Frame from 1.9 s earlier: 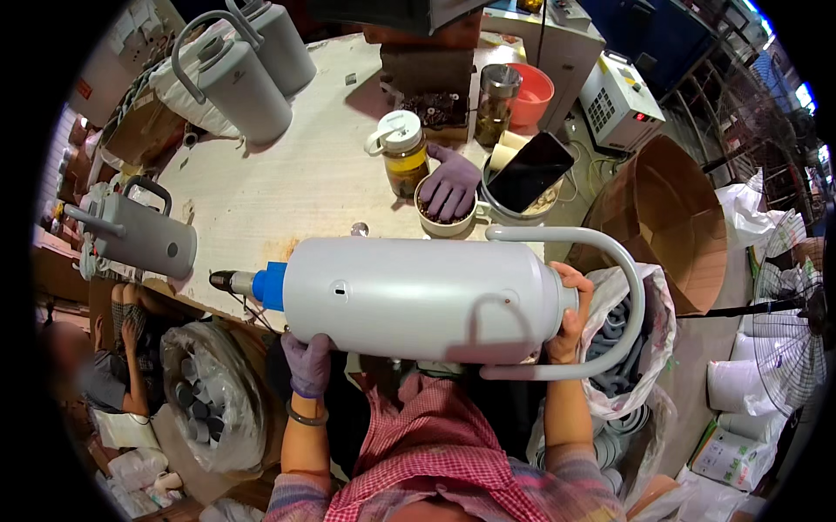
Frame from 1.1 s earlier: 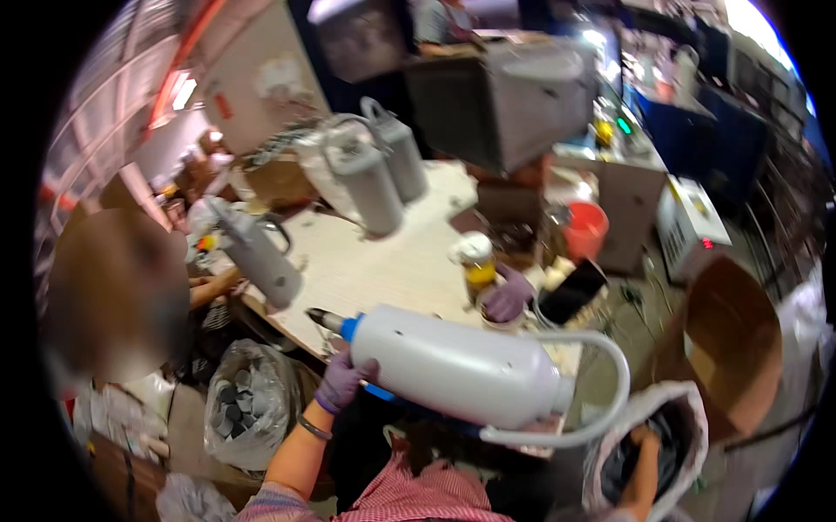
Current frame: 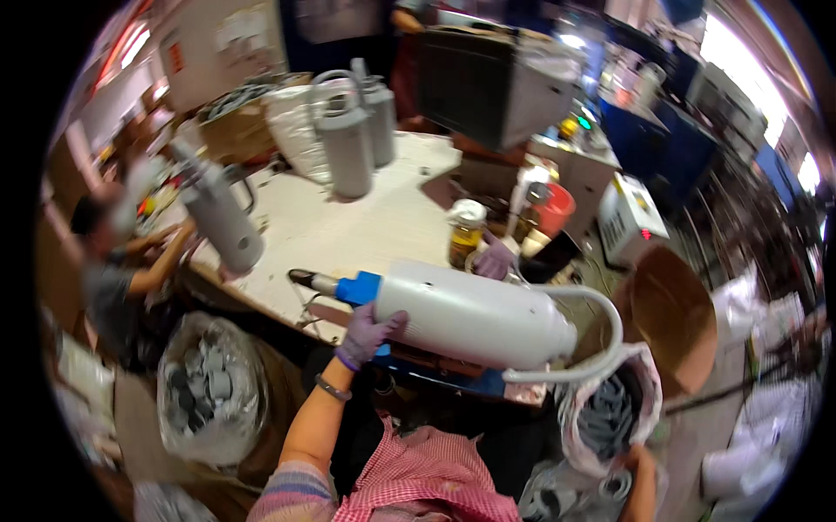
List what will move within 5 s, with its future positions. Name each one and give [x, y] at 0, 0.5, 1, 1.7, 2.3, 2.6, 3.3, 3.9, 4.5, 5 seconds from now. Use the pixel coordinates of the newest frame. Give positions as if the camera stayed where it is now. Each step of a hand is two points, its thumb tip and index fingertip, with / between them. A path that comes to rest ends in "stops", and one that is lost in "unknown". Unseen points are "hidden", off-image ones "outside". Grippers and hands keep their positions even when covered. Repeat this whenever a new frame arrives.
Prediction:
light grey thermos shell: [470, 317] [456, 319] [458, 315] [454, 317] [459, 320] [457, 316] [454, 320] [451, 324] [450, 323] [566, 360]
dark grey side handle: [630, 459] [676, 372] [643, 412] [660, 342] [481, 248] [480, 251] [474, 264] [469, 278] [455, 272] [616, 322]
left hand: [403, 313]/[403, 304] [380, 314]/[377, 302] [390, 317]/[389, 306] [393, 315]/[389, 303] [395, 324]/[389, 314] [398, 326]/[392, 317] [399, 341]/[390, 328] [397, 345]/[388, 333] [383, 337]/[368, 306] [425, 345]/[422, 328]
right hand: [628, 439]/[633, 442] [661, 391]/[671, 380] [634, 421]/[638, 410] [655, 368]/[652, 364] [509, 248]/[513, 284] [505, 254]/[511, 287] [497, 263]/[507, 293] [496, 276]/[492, 292] [457, 282]/[471, 272] [616, 327]/[615, 330]

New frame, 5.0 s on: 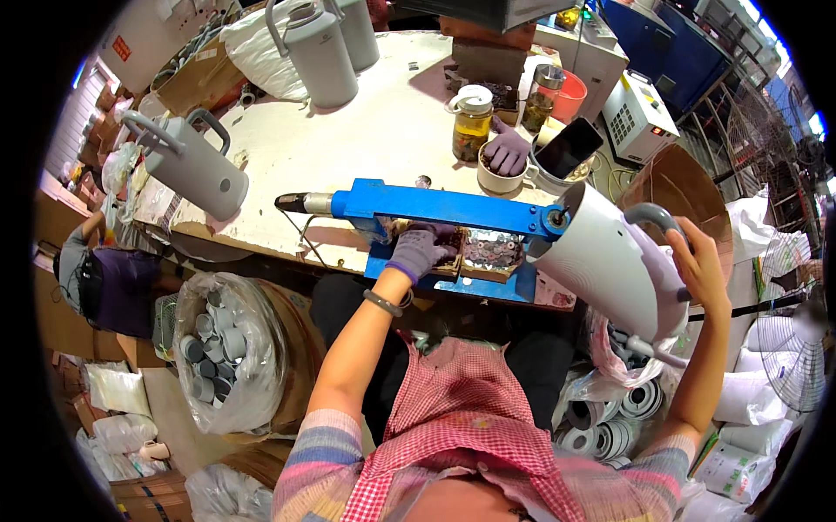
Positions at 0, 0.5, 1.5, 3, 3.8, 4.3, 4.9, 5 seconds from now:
light grey thermos shell: [611, 265] [605, 268] [625, 261] [620, 289] [620, 234] [587, 216] [583, 227] [584, 226]
dark grey side handle: [666, 224] [665, 251] [672, 257] [678, 278] [658, 206] [607, 183] [595, 203] [596, 203]
left hand: [449, 250]/[443, 230] [430, 238]/[425, 231] [524, 224]/[517, 212] [521, 249]/[526, 233] [537, 221]/[531, 175] [531, 211]/[530, 227] stops
right hand: [667, 231]/[664, 234] [669, 259]/[664, 259] [673, 268]/[672, 266] [677, 281]/[683, 298] [662, 208]/[668, 224] [608, 189]/[626, 196] [593, 193]/[613, 213] [593, 192]/[613, 211]

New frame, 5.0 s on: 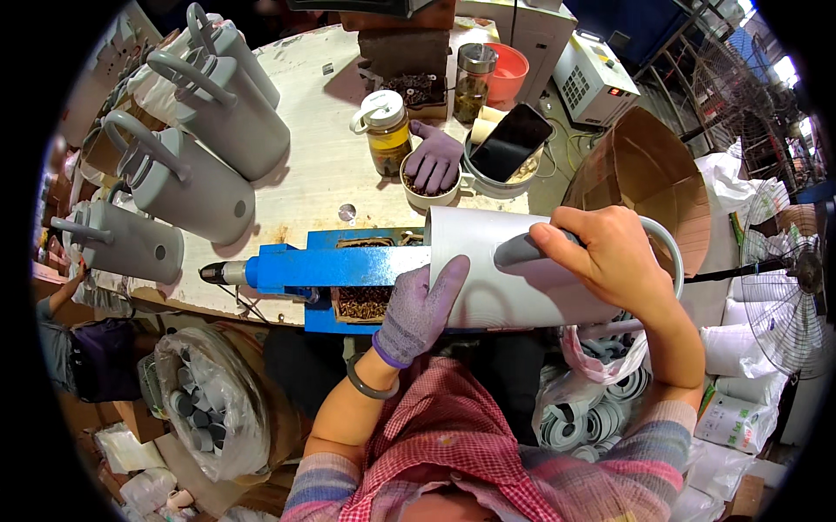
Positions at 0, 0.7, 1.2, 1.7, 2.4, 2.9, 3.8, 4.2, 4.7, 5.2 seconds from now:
light grey thermos shell: [529, 271] [513, 263] [532, 271] [585, 271] [453, 386] [389, 337] [320, 412] [309, 388] [234, 403] [230, 426]
dark grey side handle: [542, 244] [537, 250] [538, 246] [615, 227] [453, 277] [322, 203] [231, 334] [220, 300] [166, 389] [170, 389]
round grey thermos base cap: hidden hidden hidden hidden [589, 445] [566, 412] [442, 386] [461, 314] [330, 298] [312, 345]
left hand: [463, 262]/[468, 274] [470, 283]/[473, 291] [479, 266]/[488, 268] [466, 338]/[461, 280] [383, 383]/[383, 344] [304, 387]/[291, 346] [252, 426]/[239, 398] [219, 425]/[203, 406] [177, 489]/[159, 479] [175, 478]/[167, 462]
right hand: [536, 236]/[566, 246] [530, 258]/[569, 249] [526, 246]/[567, 241] [617, 211]/[625, 237] [633, 417]/[639, 414] [572, 414]/[588, 405] [429, 478]/[451, 419] [425, 430]/[432, 376] [325, 400]/[282, 319] [290, 325]/[237, 261]

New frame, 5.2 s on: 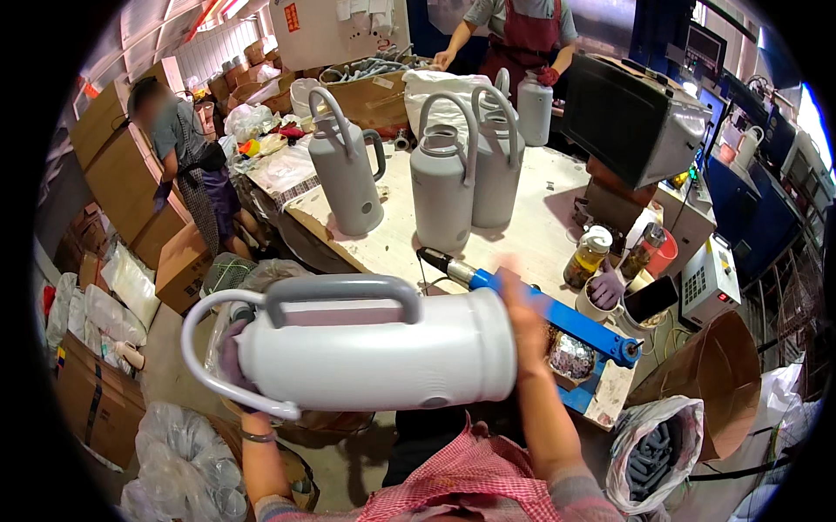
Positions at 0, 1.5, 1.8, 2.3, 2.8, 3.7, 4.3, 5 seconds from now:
light grey thermos shell: [372, 352] [352, 213] [340, 192] [345, 165] [337, 169] stops
dark grey side handle: [342, 287] [396, 184] [380, 164] [377, 142] [364, 138] [364, 138] hidden hidden
round grey thermos base cap: [494, 345] [378, 275] [367, 251] [361, 213] [351, 210] stops
light grey thermos shell: [441, 193] [442, 191] [452, 191] [546, 182] [528, 287] [702, 429] [668, 431] [653, 433]
left hand: [239, 340]/[244, 325] [378, 254]/[325, 243] [365, 228]/[322, 223] [357, 193]/[350, 192] [406, 287]/[426, 284] [526, 334]/[520, 329] [628, 337]/[626, 331] [632, 345]/[631, 339]
right hand: [571, 298]/[524, 256] [461, 121]/[469, 123] [504, 93]/[506, 119] [682, 102]/[667, 129] [705, 299]/[686, 254] [701, 486]/[705, 480] [680, 493]/[688, 490] [668, 496]/[678, 493]

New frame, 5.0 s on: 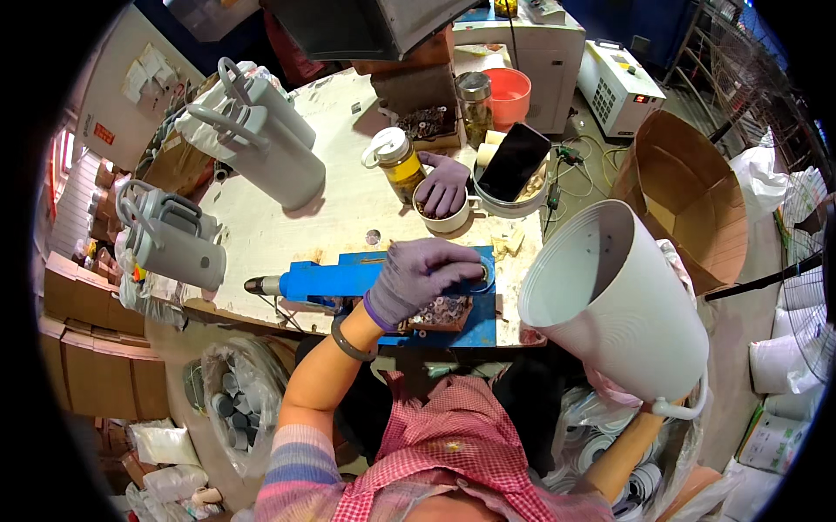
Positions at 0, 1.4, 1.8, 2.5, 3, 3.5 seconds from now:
light grey thermos shell: [620, 307] [617, 334] [610, 330] stops
left hand: [472, 271]/[472, 259] [442, 312]/[445, 299] [426, 281]/[428, 266] [392, 305]/[388, 282] [415, 301]/[405, 272] [460, 285]/[461, 266]
right hand: [679, 369]/[691, 359] [687, 387]/[690, 372] [689, 386]/[691, 369] [674, 374]/[673, 359] [687, 379]/[691, 364] [698, 376]/[692, 356]

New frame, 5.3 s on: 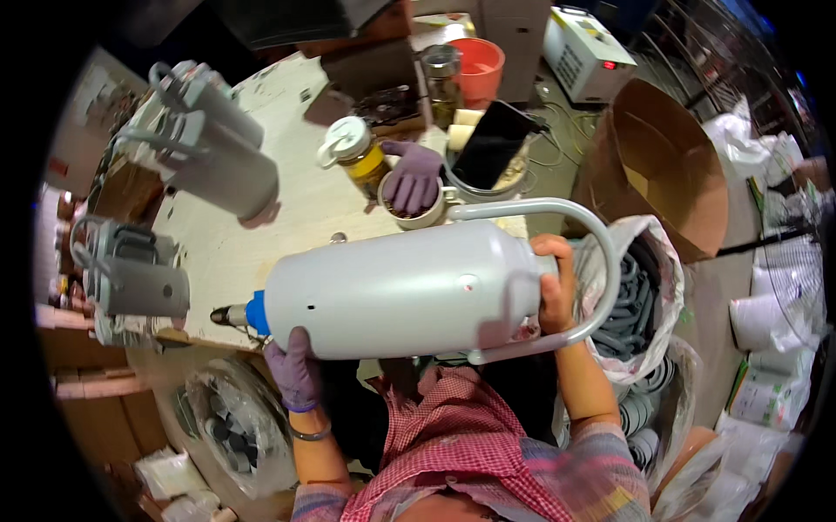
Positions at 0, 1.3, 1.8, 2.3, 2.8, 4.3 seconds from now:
light grey thermos shell: [405, 292] [384, 280] [390, 278] [390, 295] [391, 298] [336, 324]
dark grey side handle: hidden hidden [626, 292] [658, 285] [358, 185] [311, 273]
left hand: [287, 328]/[293, 316] [265, 321]/[277, 302] [278, 317]/[282, 297] [285, 318]/[290, 306] [299, 307]/[309, 297] [290, 327]/[286, 304]
right hand: [539, 280]/[532, 243] [647, 313]/[652, 299] [599, 316]/[600, 297] [658, 302]/[657, 299] [399, 214]/[378, 177] [319, 317]/[327, 257]

